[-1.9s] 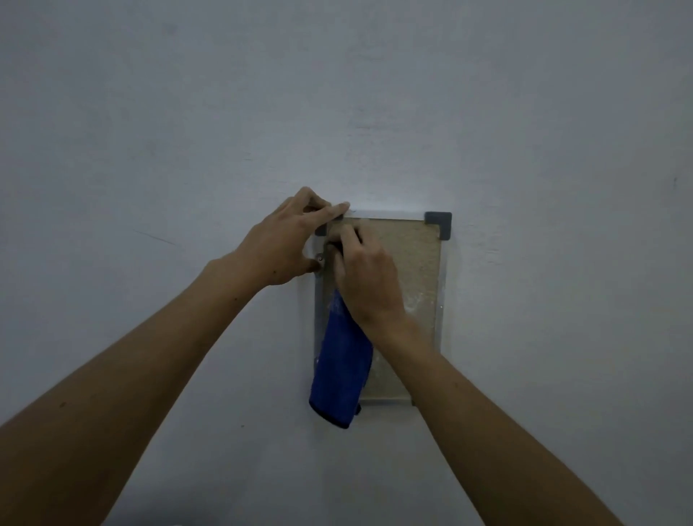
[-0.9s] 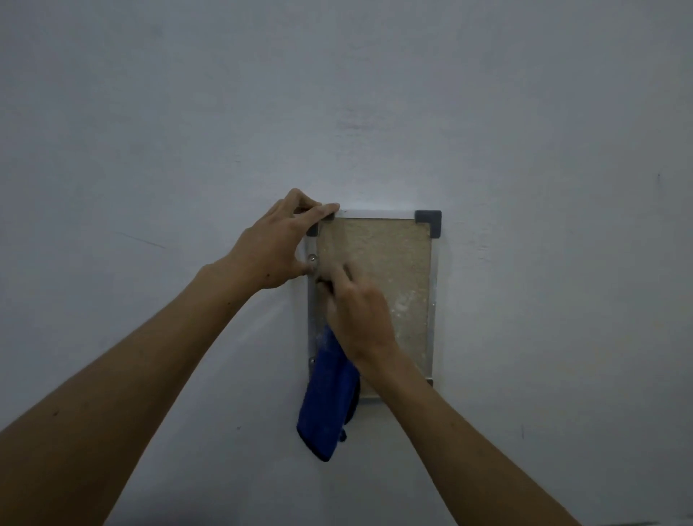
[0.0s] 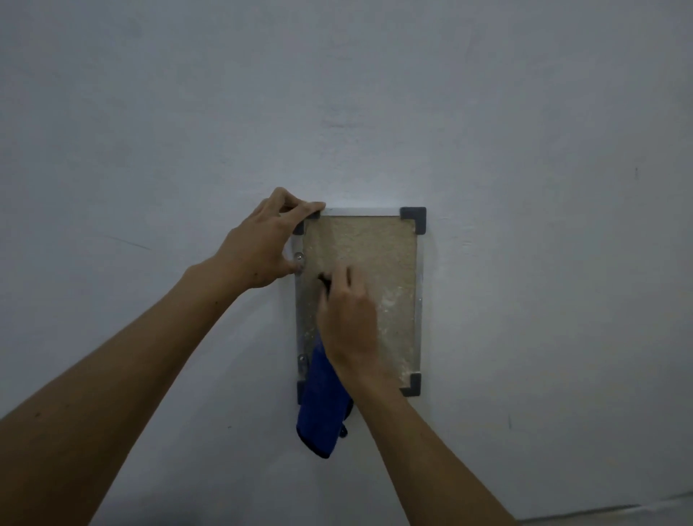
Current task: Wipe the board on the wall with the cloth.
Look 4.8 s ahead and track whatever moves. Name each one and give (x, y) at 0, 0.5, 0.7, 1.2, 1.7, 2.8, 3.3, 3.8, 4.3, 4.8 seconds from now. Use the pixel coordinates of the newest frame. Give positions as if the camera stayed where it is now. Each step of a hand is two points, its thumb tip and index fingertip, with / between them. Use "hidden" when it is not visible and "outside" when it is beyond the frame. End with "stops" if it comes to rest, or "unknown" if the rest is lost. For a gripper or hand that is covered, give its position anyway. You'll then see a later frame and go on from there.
blue and black cleaning cloth: (325, 385) (338, 375) (346, 384) (353, 389) (355, 378) (394, 381) (401, 387) (444, 366) (438, 376) (438, 376)
right hand: (324, 280)/(328, 278) (354, 270)/(357, 272) (338, 277)/(342, 276) (332, 285)/(335, 282) (366, 270)/(370, 273) (399, 279)/(404, 282) (393, 285)/(397, 288) (416, 268)/(425, 268) (412, 279)/(415, 278) (411, 299)/(407, 292)

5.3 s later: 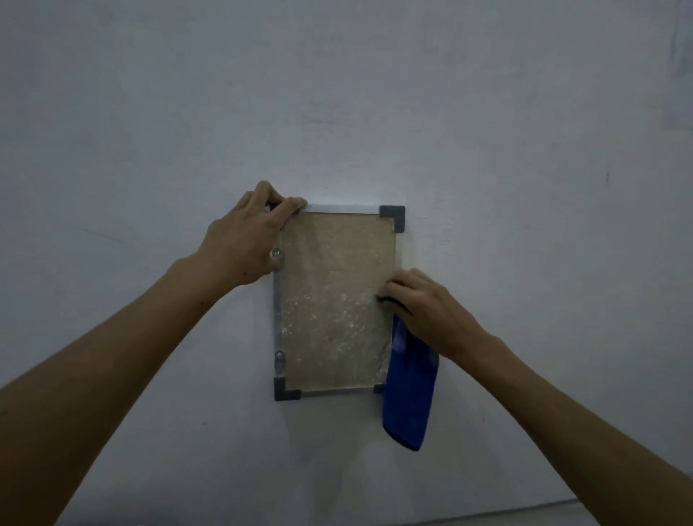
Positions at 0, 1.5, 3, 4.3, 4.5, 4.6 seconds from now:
blue and black cleaning cloth: (412, 377) (404, 369) (381, 381) (354, 395) (357, 380) (356, 391)
right hand: (387, 301)/(382, 295) (388, 283)/(386, 277) (383, 290)/(388, 290) (350, 306)/(355, 306) (373, 286)/(378, 285) (351, 301)/(355, 301)

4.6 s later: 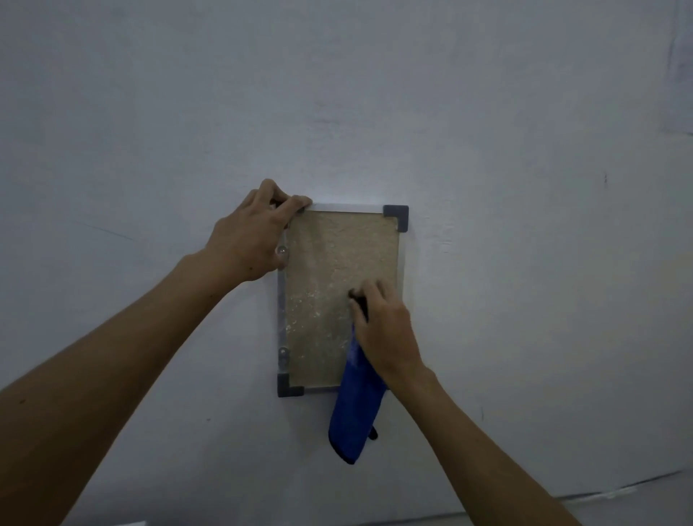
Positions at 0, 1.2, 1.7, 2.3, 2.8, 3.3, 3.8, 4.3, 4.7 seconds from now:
blue and black cleaning cloth: (358, 388) (369, 373) (368, 387) (351, 366) (308, 439) (278, 419) (253, 405) (249, 407) (265, 392)
left hand: (287, 259)/(303, 199) (287, 257)/(303, 199) (289, 257)/(304, 197) (289, 259)/(304, 197) (312, 299)/(327, 330) (293, 308)/(286, 294) (297, 319)/(300, 299) (294, 329)/(302, 318) (300, 311)/(305, 302)
right hand: (354, 300)/(358, 299) (356, 282)/(359, 283) (346, 310)/(341, 307) (354, 278)/(366, 275) (322, 314)/(307, 325) (339, 309)/(327, 313) (390, 275)/(397, 271) (396, 266)/(404, 274) (394, 268)/(405, 282)

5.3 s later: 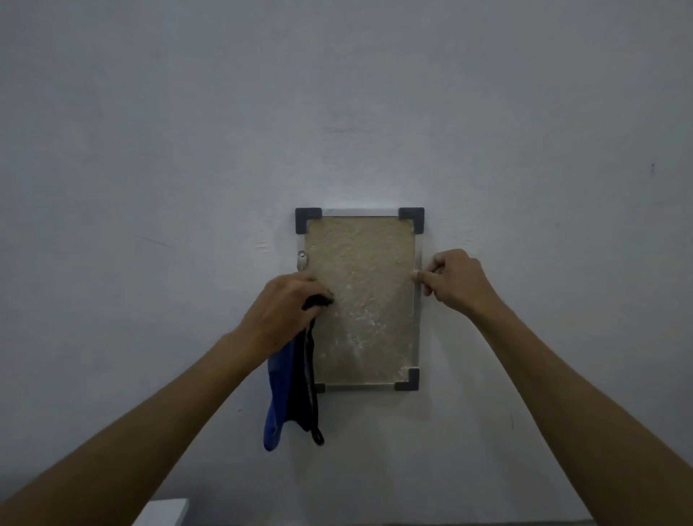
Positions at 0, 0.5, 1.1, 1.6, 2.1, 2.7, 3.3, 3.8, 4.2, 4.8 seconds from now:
blue and black cleaning cloth: (292, 376) (297, 365) (306, 377) (317, 363) (320, 371) (330, 384) (336, 390) (353, 382) (343, 406) (269, 412)
left hand: (328, 304)/(333, 294) (328, 288)/(331, 278) (338, 303)/(342, 296) (342, 280)/(344, 271) (352, 294)/(356, 287) (361, 306)/(363, 298) (361, 299)/(362, 294) (360, 291)/(360, 284) (371, 312)/(375, 306) (322, 319)/(318, 316)
right hand: (413, 269)/(425, 284) (412, 270)/(424, 285) (411, 271)/(423, 287) (413, 277)/(423, 290) (413, 276)/(424, 291) (412, 276)/(424, 292) (412, 278)/(424, 295) (413, 279)/(423, 297) (413, 279)/(423, 298) (412, 291)/(423, 304)

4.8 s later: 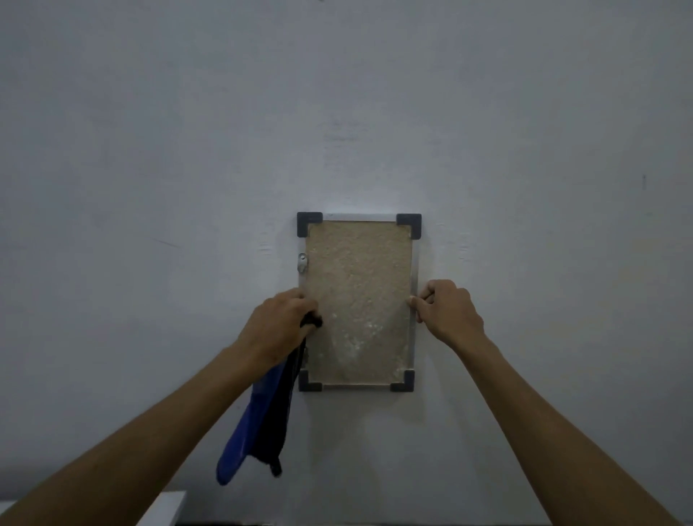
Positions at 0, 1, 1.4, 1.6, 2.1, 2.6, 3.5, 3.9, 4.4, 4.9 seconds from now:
blue and black cleaning cloth: (269, 407) (272, 405) (273, 393) (290, 367) (287, 391) (294, 386) (318, 401) (316, 387) (335, 389) (331, 384)
left hand: (321, 319)/(318, 316) (309, 326)/(312, 320) (314, 318)/(317, 310) (315, 286)/(315, 275) (329, 320)/(333, 311) (328, 302)/(329, 292) (350, 320)/(343, 315) (348, 300)/(342, 296) (360, 310)/(360, 302) (369, 311)/(373, 304)

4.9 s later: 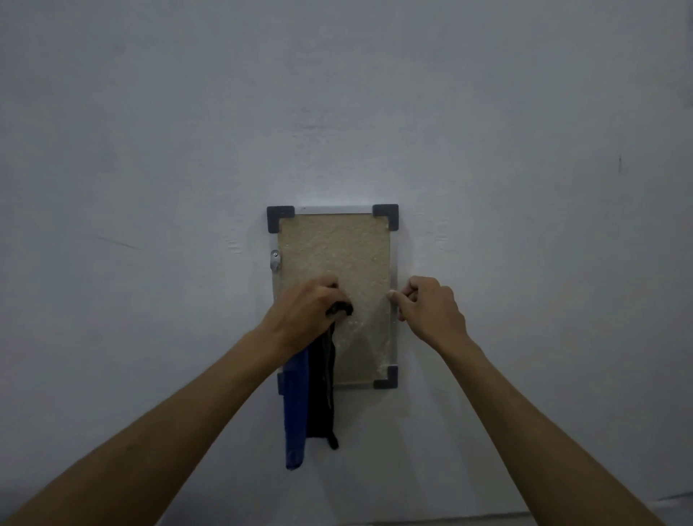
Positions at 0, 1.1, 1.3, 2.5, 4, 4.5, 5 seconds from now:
blue and black cleaning cloth: (310, 388) (320, 399) (301, 383) (377, 390) (445, 401) (436, 380) (445, 391)
left hand: (347, 309)/(351, 302) (358, 314)/(359, 309) (344, 292)/(344, 282) (373, 290)/(370, 288) (308, 270)/(307, 200) stops
right hand: (389, 287)/(400, 302) (389, 289)/(400, 304) (389, 288)/(401, 304) (395, 295)/(402, 307) (391, 326)/(392, 319) (385, 300)/(389, 294) (391, 297)/(396, 293)

